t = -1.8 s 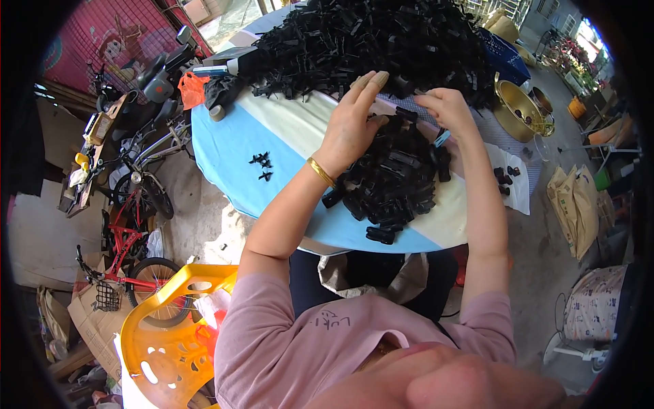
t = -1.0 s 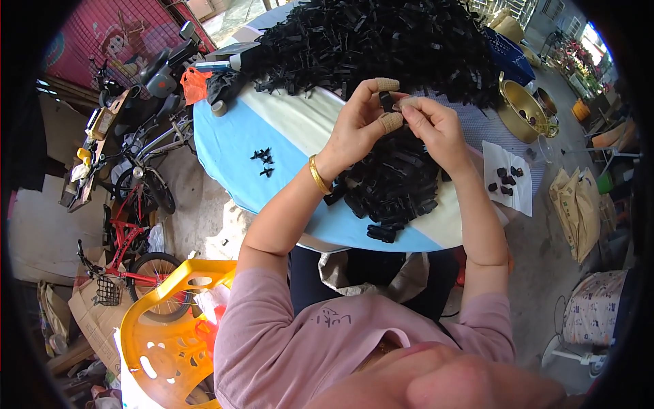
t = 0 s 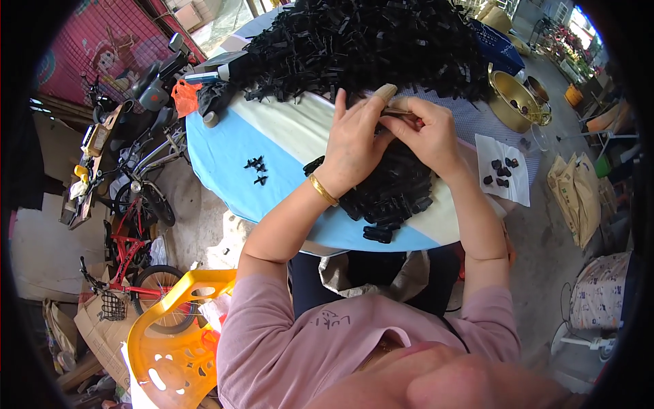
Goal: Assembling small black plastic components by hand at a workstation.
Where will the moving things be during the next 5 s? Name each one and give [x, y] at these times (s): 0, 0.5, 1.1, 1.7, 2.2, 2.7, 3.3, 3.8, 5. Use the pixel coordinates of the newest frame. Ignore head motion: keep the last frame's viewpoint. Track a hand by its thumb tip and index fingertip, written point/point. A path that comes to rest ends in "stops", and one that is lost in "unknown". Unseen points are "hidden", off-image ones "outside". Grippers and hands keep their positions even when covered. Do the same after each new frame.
small knife with light blue handle: [411, 119] [423, 127] [410, 122] [463, 99] [472, 107] [409, 118] [406, 120] [408, 122] [410, 124]
black plastic clip: hidden [398, 127] [385, 107] [378, 111] hidden hidden hidden hidden hidden
black plastic clip: hidden hidden hidden hidden hidden [377, 95] [380, 102] [380, 109] hidden
left hand: [388, 128]/[387, 85] [390, 133]/[392, 127] [387, 120]/[384, 97] [390, 127]/[387, 97] [395, 136]/[393, 125] [374, 106]/[379, 76] [383, 115]/[373, 87] [383, 117]/[379, 99] [386, 117]/[383, 92]
right hand: [389, 120]/[391, 104] [404, 122]/[397, 111] [398, 112]/[395, 118] [449, 89]/[451, 81] [469, 104]/[471, 104] [388, 119]/[387, 112] [396, 110]/[392, 116] [392, 113]/[391, 123] [395, 111]/[390, 122]

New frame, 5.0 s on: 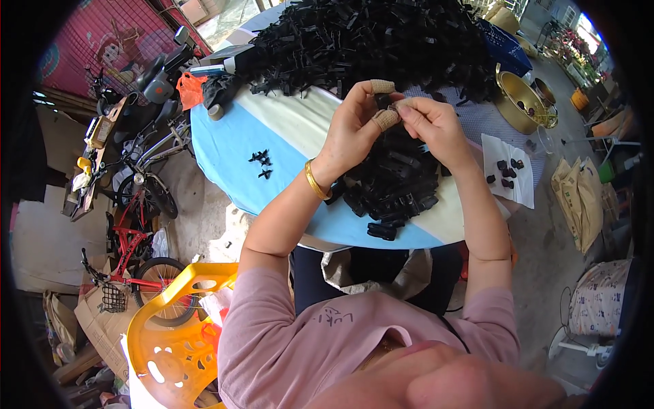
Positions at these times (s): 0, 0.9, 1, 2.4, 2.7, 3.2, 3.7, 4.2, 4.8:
small knife with light blue handle: [417, 122] [456, 109] [455, 108] [414, 119] [414, 119] [413, 121] [425, 116] [419, 121] [423, 124]
left hand: [393, 113]/[390, 88] [404, 136]/[410, 111] [400, 128]/[404, 104] [392, 113]/[386, 96] [393, 114]/[388, 95] [387, 114]/[386, 96] [378, 97]/[389, 82] [397, 117]/[397, 92] [391, 121]/[389, 96]
right hand: [402, 108]/[397, 119] [453, 111]/[455, 108] [451, 110]/[453, 107] [400, 111]/[398, 120] [402, 109]/[401, 117] [399, 113]/[399, 124] [406, 114]/[411, 108] [405, 106]/[398, 113] [407, 105]/[402, 102]

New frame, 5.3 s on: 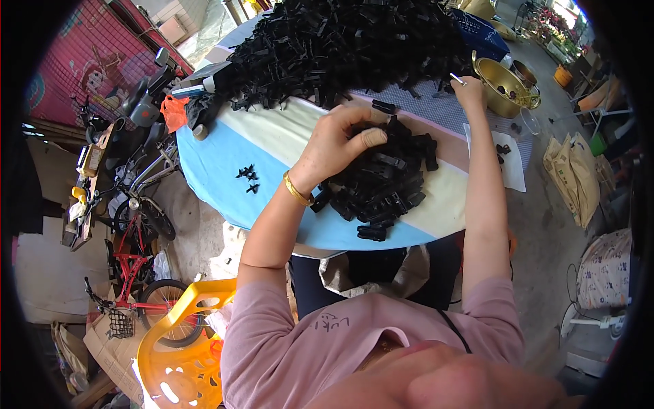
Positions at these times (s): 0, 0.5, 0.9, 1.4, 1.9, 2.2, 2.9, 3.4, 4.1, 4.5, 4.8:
small knife with light blue handle: [463, 84] [391, 120] [388, 115] [388, 118] [410, 112] [407, 117] [391, 120] [429, 96] [394, 110] [396, 110] [392, 117]
black plastic clip: hidden hidden hidden hidden [382, 105] [379, 120] [363, 108] [355, 112] hidden hidden hidden
left hand: [382, 143]/[381, 118] [374, 133]/[356, 79] [367, 119]/[364, 87] [366, 117]/[360, 100] [370, 124]/[358, 80] [367, 126]/[369, 108] [369, 124]/[360, 100] [376, 125]/[368, 104] [353, 103]/[353, 82] [361, 112]/[354, 76] [370, 117]/[363, 88]
right hand: [452, 80]/[457, 82] [374, 121]/[373, 116] [379, 106]/[368, 103] [371, 110]/[362, 114] [384, 105]/[385, 93] [387, 114]/[380, 105] [378, 113]/[376, 120] [406, 90]/[408, 86] [379, 116]/[379, 112] [387, 101]/[378, 95] [377, 110]/[365, 108]

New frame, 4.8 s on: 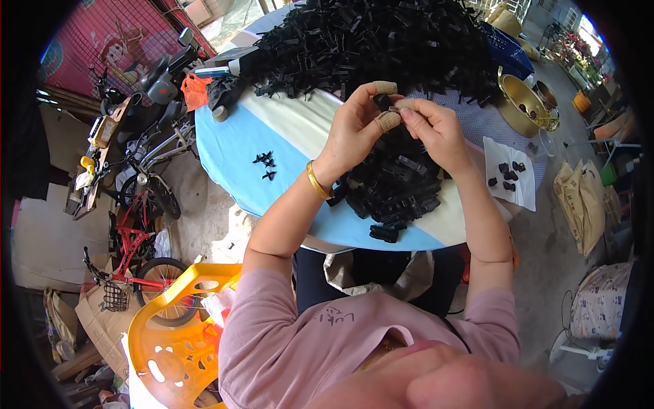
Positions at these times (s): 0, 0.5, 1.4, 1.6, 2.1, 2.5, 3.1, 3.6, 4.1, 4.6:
small knife with light blue handle: [418, 121] [419, 121] [430, 126] [420, 122] [420, 125] [496, 92] [440, 93] [416, 110] [412, 116] [414, 116]
black plastic clip: hidden hidden [403, 119] [393, 103] [395, 109] hidden hidden hidden hidden hidden
left hand: [397, 118]/[394, 88] [395, 118]/[392, 93] [398, 133]/[396, 122] [396, 117]/[391, 103] [393, 123]/[390, 105] [412, 152]/[412, 129] [393, 116]/[375, 78] [396, 121]/[385, 79] [388, 113]/[389, 85] [385, 112]/[387, 84]
right hand: [405, 112]/[393, 108] [405, 107]/[398, 104] [413, 116]/[405, 111] [411, 111]/[405, 115] [406, 115]/[403, 121] [483, 85]/[492, 80] [432, 80]/[427, 80] [405, 101]/[401, 103] [400, 106]/[395, 114] [395, 108]/[390, 112]

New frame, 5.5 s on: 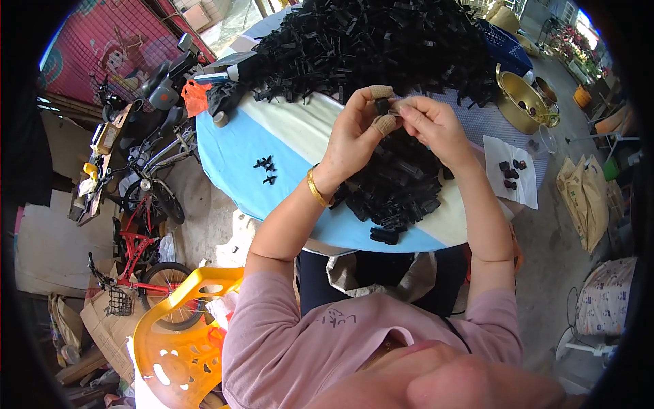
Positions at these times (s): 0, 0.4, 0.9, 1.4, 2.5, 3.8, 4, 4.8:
small knife with light blue handle: [414, 118] [412, 122] [475, 89] [476, 105] [406, 115] [423, 123] [420, 121] [441, 119]
black plastic clip: hidden hidden hidden hidden hidden [396, 121] [385, 103] [382, 112]
left hand: [394, 121]/[389, 93] [390, 121]/[384, 104] [387, 125]/[397, 104] [402, 139]/[398, 101] [382, 111]/[376, 87] [394, 131]/[392, 127] [387, 116]/[384, 107] [394, 126]/[387, 98]
right hand: [401, 108]/[395, 115] [394, 115]/[388, 124] [463, 85]/[468, 78] [467, 103]/[475, 102] [392, 107]/[384, 108] [401, 125]/[395, 113] [407, 107]/[402, 109] [422, 90]/[421, 87]

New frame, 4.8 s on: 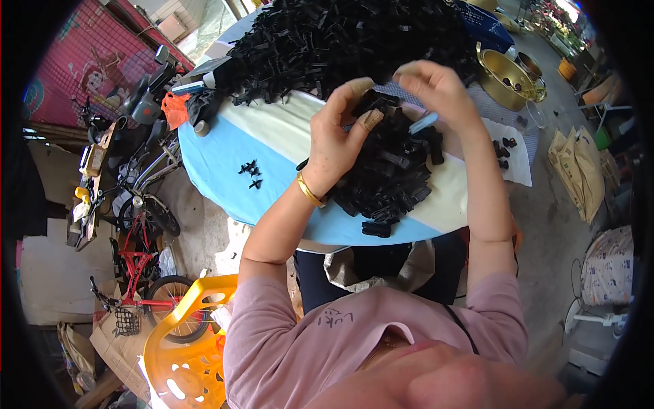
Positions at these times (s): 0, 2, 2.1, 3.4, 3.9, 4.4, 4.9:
small knife with light blue handle: [426, 104] [388, 105] [390, 103] [404, 95] [409, 110] [395, 109] [392, 111]
black plastic clip: hidden hidden hidden hidden [380, 120] [367, 95] [365, 101]
left hand: [377, 116]/[367, 88] [342, 92]/[329, 60] [347, 94]/[333, 62] [375, 114]/[362, 72] [374, 122]/[377, 118] [369, 108]/[365, 91] [368, 108]/[362, 100]
right hand: [404, 77]/[402, 74] [370, 105]/[362, 80] [374, 99]/[364, 80] [384, 99]/[384, 86] [389, 115]/[378, 104] [382, 98]/[378, 101] [376, 102]/[378, 110]

